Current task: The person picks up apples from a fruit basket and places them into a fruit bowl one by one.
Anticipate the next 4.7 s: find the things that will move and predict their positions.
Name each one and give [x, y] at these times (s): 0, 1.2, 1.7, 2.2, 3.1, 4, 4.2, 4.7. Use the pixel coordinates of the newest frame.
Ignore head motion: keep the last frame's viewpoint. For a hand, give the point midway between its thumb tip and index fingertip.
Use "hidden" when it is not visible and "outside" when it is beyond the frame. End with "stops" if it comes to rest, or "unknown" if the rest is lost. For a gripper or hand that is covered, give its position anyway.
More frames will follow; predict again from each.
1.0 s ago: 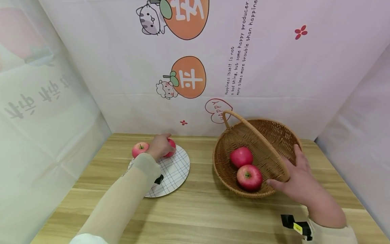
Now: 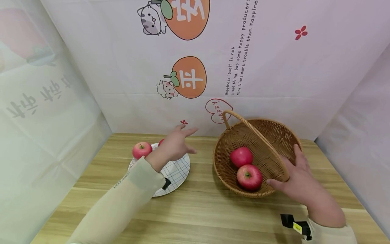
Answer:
left hand: [201, 140] [251, 169] [255, 172] [260, 173] [262, 178] [264, 179] [263, 180] [259, 174]

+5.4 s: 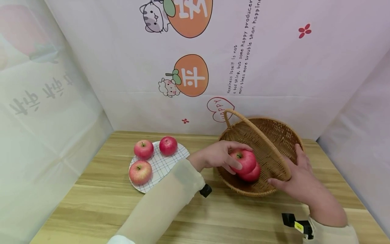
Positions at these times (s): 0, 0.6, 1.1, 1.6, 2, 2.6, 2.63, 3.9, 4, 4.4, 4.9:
red apple with green stem: [243, 162] [233, 151] [194, 165] [180, 167] [178, 161] [178, 155] stops
left hand: [251, 160] [243, 149] [205, 162] [189, 163] [186, 155] [186, 150] [186, 149] [188, 147] [188, 147] [189, 144] [232, 154]

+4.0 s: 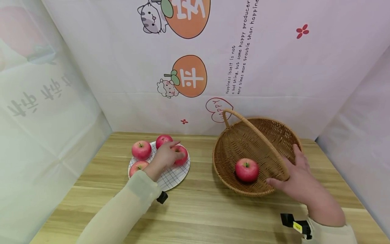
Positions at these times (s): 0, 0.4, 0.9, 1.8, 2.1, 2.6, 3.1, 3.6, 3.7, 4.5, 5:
left hand: [186, 147] [188, 144] [231, 155] [253, 159] [253, 160] [257, 163] [259, 164] [258, 168] [258, 168] [257, 161] [254, 162]

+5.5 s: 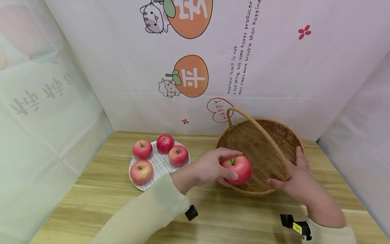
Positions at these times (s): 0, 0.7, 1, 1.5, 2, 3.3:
red apple with green stem: [236, 169] [196, 186] [180, 181] [171, 177] [169, 175] [167, 172]
left hand: [245, 166] [205, 184] [190, 179] [180, 175] [177, 172] [173, 165]

